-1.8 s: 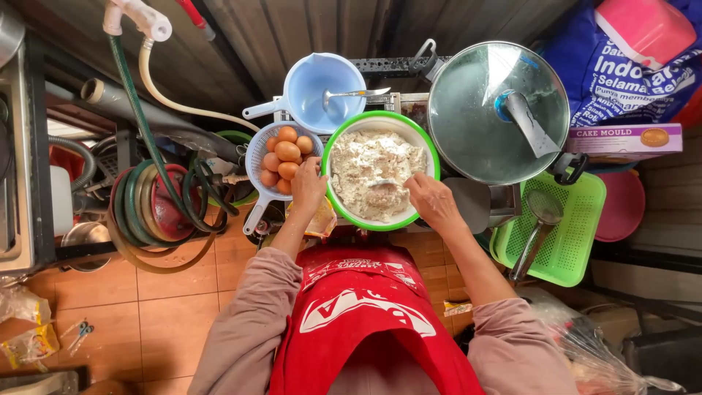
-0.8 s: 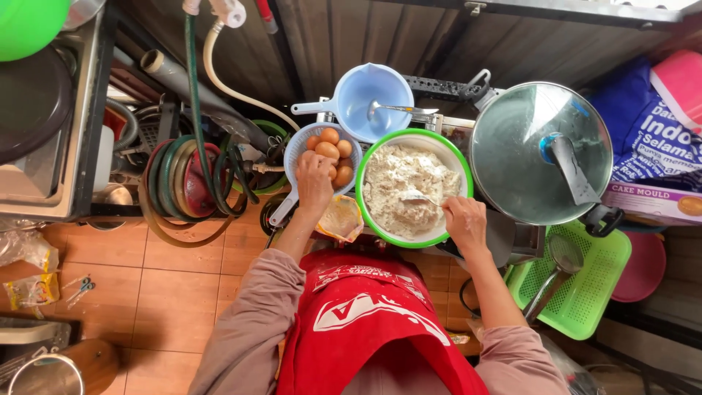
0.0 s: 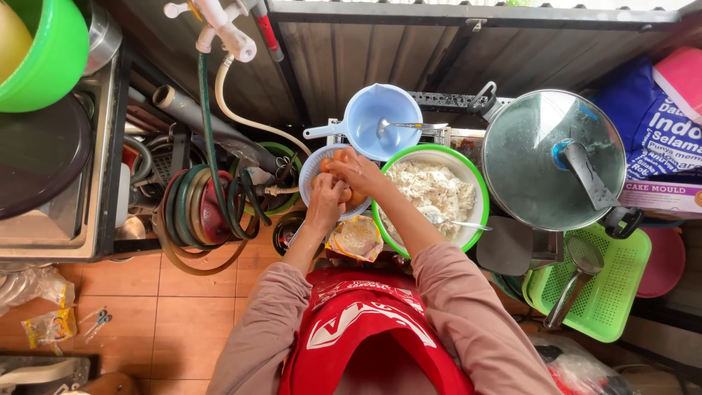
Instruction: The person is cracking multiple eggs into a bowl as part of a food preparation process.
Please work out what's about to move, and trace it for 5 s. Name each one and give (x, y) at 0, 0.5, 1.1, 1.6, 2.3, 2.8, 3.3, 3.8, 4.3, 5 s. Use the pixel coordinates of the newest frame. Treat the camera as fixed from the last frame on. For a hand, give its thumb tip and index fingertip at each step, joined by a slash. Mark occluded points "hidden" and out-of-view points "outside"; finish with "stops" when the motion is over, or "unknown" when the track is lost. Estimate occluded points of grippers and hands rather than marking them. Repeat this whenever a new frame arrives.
brown egg: (340, 159) (338, 170) (392, 165) (389, 167) (387, 163) (381, 134) (375, 133) stops
brown egg: (341, 192) (325, 192) (365, 174) (370, 175) hidden hidden hidden hidden hidden hidden
left hand: (339, 200)/(344, 185) (333, 201)/(324, 182) (365, 162)/(372, 166) (375, 160)/(380, 168) (377, 162)/(371, 160) (378, 144)/(371, 131) (381, 139)/(366, 132) (377, 141)/(366, 133) (375, 142)/(364, 134) (369, 144)/(363, 129)
right hand: (337, 177)/(327, 166) (332, 181)/(334, 164) (392, 170)/(394, 141) (383, 174)/(386, 147) (393, 157)/(390, 155) (379, 139)/(383, 126) (376, 140)/(375, 123) (377, 141)/(374, 123) (378, 143)/(373, 125) (384, 144)/(375, 129)

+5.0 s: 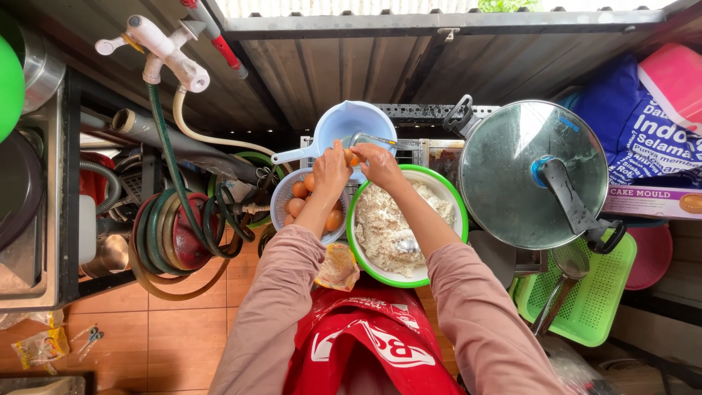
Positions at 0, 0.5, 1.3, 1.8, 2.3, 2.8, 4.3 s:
brown egg: (351, 158) (343, 146) (325, 183) (316, 220) (317, 219) (317, 219) hidden
brown egg: hidden hidden hidden (330, 193) (327, 189) (343, 165) (355, 155)
left hand: (346, 166)/(339, 151) (338, 161)/(334, 141) (328, 189)/(316, 183) (311, 221)/(303, 218) (301, 198)/(304, 210) (312, 164)/(330, 173) (354, 146)/(348, 150)
right hand: (361, 165)/(351, 150) (363, 153)/(350, 143) (332, 185)/(329, 167) (333, 199)/(326, 190) (329, 196)/(325, 189) (341, 176)/(351, 152) (357, 158)/(357, 146)

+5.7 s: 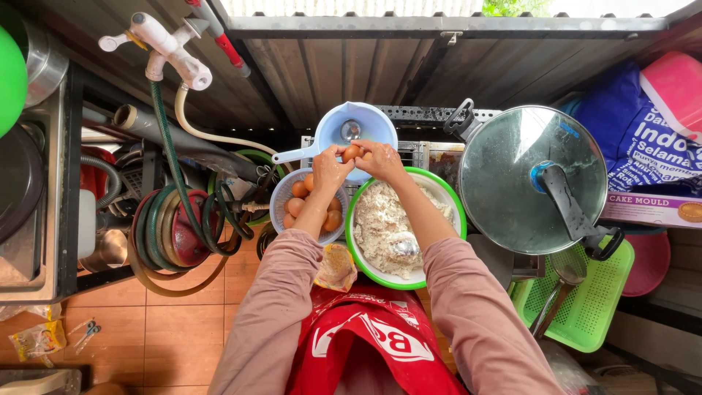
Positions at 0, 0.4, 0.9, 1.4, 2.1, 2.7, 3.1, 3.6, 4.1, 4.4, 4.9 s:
brown egg: (351, 154) (351, 155) (351, 156) (353, 156) (350, 153) (347, 142) (344, 158) (329, 202) stops
brown egg: hidden hidden hidden hidden hidden hidden hidden hidden hidden (347, 183) (362, 150)
left hand: (353, 160)/(346, 149) (353, 162)/(345, 151) (352, 163)/(345, 153) (351, 163)/(345, 152) (341, 159)/(342, 155) (334, 155)/(334, 145) (342, 167)/(334, 154) (329, 210)/(325, 198) (300, 217)/(304, 201) (300, 215)/(301, 200) (316, 150)/(326, 149)
right hand: (354, 161)/(350, 144) (354, 161)/(351, 144) (354, 163)/(351, 146) (354, 164)/(350, 144) (358, 160)/(351, 145) (363, 152)/(358, 129) (352, 166)/(354, 152) (334, 206)/(337, 196) (334, 196)/(337, 184) (337, 186)/(340, 181) (361, 149)/(365, 128)

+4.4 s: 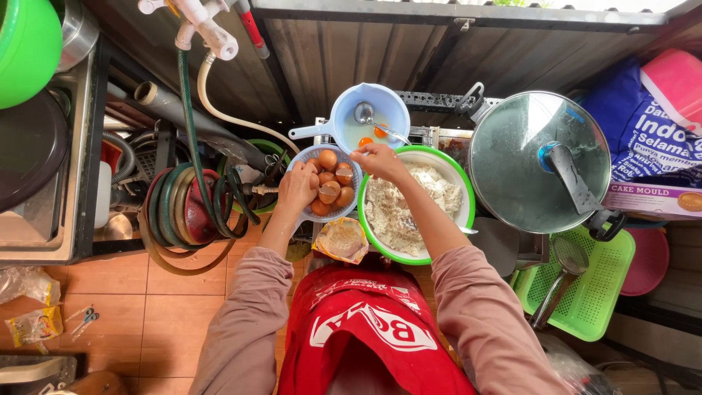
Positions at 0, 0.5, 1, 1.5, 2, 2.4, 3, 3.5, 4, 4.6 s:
brown egg: hidden (337, 133) (355, 129) (324, 141) (303, 153) (321, 152) (340, 142) (343, 142) hidden hidden
brown egg: (360, 155) (376, 122) (384, 114) (359, 140) (346, 149) (340, 131) (357, 118) (359, 123) (372, 124) (366, 127)
left hand: (312, 189)/(313, 175) (332, 121)/(340, 123) (351, 117)/(350, 127) (316, 131)/(323, 137) (299, 139)/(309, 141) (316, 141)/(322, 133) (337, 127)/(341, 126) (342, 124)/(348, 122) (360, 126)/(355, 121) (369, 133)/(358, 125)
right hand: (350, 156)/(353, 154) (376, 119)/(380, 101) (386, 110)/(382, 95) (342, 138)/(343, 138) (340, 130)/(333, 134) (335, 134)/(338, 111) (348, 124)/(357, 102) (347, 131)/(357, 106) (371, 109)/(373, 116) (363, 129)/(370, 118)

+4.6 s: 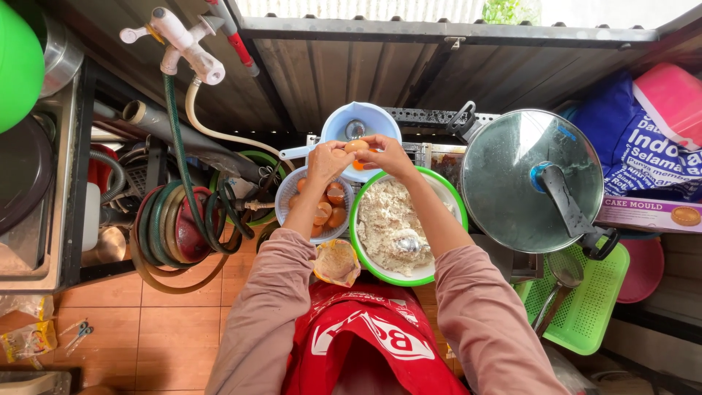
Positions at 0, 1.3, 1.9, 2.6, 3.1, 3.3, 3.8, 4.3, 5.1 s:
brown egg: (356, 148) (357, 153) (356, 155) (358, 158) (359, 160) (357, 148) (352, 151) (318, 196) (298, 202)
left hand: (360, 154)/(349, 145) (356, 160)/(345, 159) (357, 161)/(345, 159) (355, 163)/(346, 160) (351, 162)/(347, 155) (346, 153)/(344, 145) (347, 165)/(335, 157) (321, 203)/(314, 199) (285, 192)/(281, 193)
right hand: (353, 152)/(360, 139) (361, 163)/(355, 146) (359, 164)/(355, 148) (362, 167)/(355, 152) (368, 165)/(359, 153) (370, 152)/(361, 142) (364, 156)/(367, 136) (331, 196)/(329, 181) (308, 184)/(321, 175)

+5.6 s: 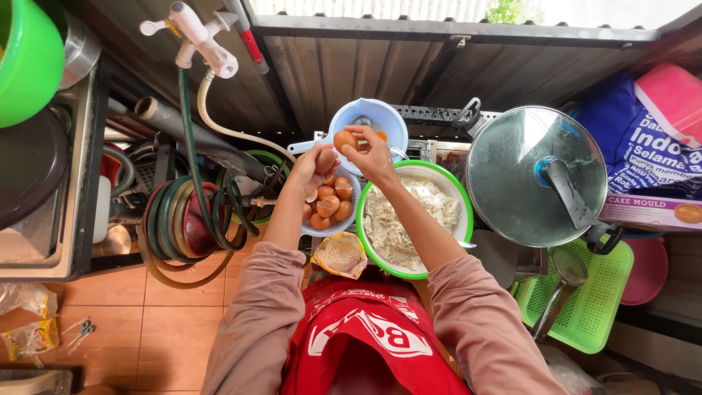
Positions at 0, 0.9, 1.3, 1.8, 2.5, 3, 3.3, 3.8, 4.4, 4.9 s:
brown egg: (326, 160) (348, 149) hidden hidden hidden hidden hidden hidden hidden hidden
brown egg: (344, 140) (363, 132) (372, 141) (366, 139) (361, 136) (357, 134) (357, 135) (356, 132) (357, 125) (338, 149)
left hand: (320, 142)/(334, 145) (342, 134)/(352, 142) (365, 143)/(358, 130) (367, 145)/(360, 136) (357, 143)/(350, 135) (355, 140)/(348, 133) (354, 141)/(348, 134) (352, 142)/(347, 132) (351, 134)/(348, 123) (338, 159)/(326, 151)
right hand: (343, 147)/(348, 126) (355, 142)/(368, 117) (371, 132)/(376, 127) (366, 143)/(371, 132) (363, 144)/(362, 127) (361, 143)/(359, 125) (363, 143)/(359, 126) (372, 138)/(362, 122) (374, 128)/(366, 116) (341, 157)/(346, 139)

